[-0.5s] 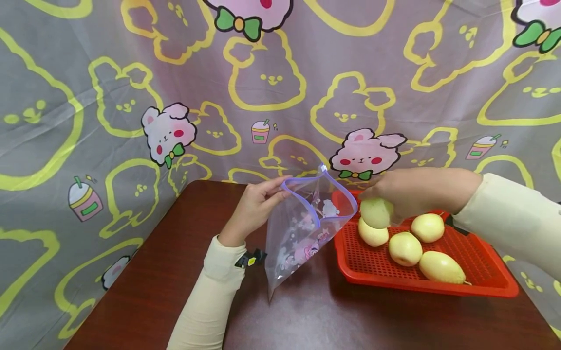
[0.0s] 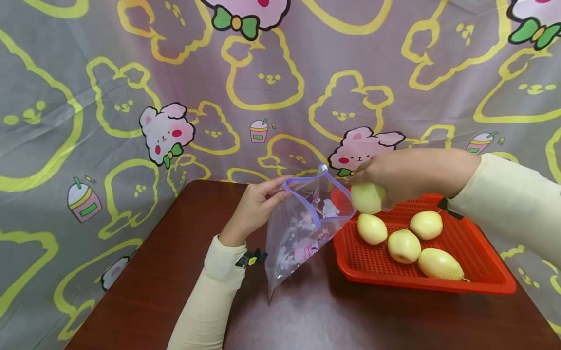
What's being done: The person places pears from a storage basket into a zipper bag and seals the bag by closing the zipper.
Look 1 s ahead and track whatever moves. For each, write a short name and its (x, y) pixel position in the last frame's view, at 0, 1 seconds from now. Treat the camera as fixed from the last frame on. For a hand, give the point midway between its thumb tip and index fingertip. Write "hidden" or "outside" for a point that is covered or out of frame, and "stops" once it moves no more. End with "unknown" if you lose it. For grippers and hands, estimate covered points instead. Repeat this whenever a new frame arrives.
clear zipper bag with purple rim: (302, 226) (317, 226)
yellow pear: (367, 197) (341, 191)
right hand: (367, 198) (345, 193)

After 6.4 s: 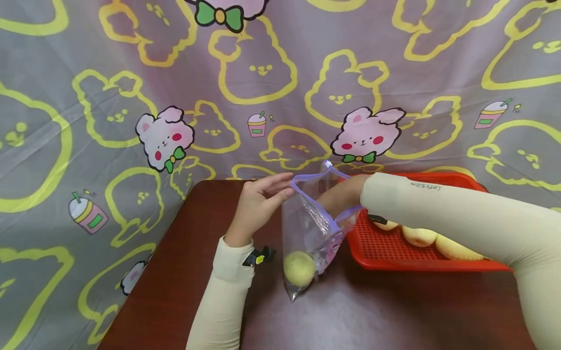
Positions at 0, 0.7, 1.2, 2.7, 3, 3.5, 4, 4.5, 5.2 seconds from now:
clear zipper bag with purple rim: (312, 228) (319, 231) (317, 231) (323, 229) stops
yellow pear: (384, 223) (384, 223) (384, 223) (384, 223) (384, 223) (384, 223) (384, 223) (384, 223) (398, 220)
left hand: (294, 186) (305, 186) (303, 190) stops
right hand: (321, 232) (321, 213) (333, 213) (396, 196) (392, 194) (374, 200) (368, 205) (369, 209) (383, 210)

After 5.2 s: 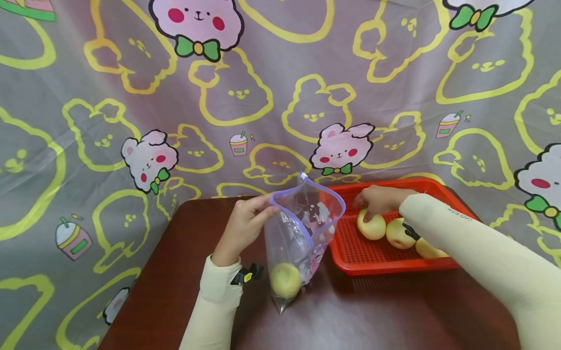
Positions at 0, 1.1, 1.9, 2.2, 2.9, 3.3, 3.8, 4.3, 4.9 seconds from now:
right hand: (359, 216) (366, 228) stops

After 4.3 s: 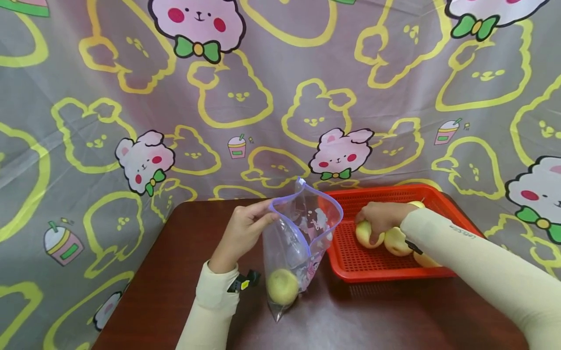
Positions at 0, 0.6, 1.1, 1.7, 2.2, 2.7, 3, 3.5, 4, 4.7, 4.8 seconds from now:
yellow pear: (369, 233) (370, 233) (371, 233) (373, 228) (374, 223) (373, 217) (373, 213) (372, 206) (370, 197) (361, 189) (360, 187)
right hand: (364, 235) (364, 235) (366, 235) (369, 231) (371, 225) (370, 220) (370, 216) (369, 210) (367, 201) (357, 193) (356, 192)

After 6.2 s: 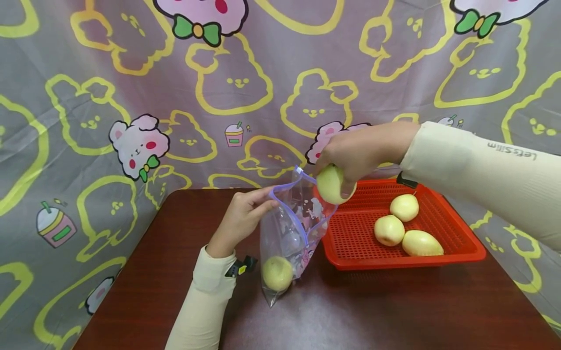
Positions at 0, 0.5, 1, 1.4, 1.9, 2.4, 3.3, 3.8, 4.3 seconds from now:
yellow pear: (335, 185) (326, 189) (317, 194) (314, 198) (314, 203) (312, 211) (303, 221) (299, 227) (296, 235)
right hand: (330, 188) (324, 197) (317, 203) (311, 205) (312, 211) (309, 217) (307, 224) (301, 228) (302, 239)

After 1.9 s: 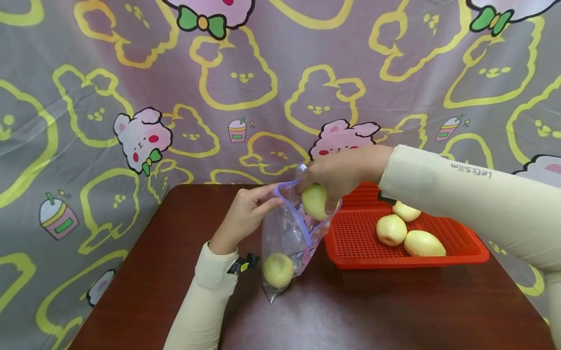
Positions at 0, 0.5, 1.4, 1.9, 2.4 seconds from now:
yellow pear: (318, 201) (315, 210) (306, 219) (302, 225) (299, 233)
right hand: (315, 209) (313, 215) (309, 223) (304, 226) (304, 237)

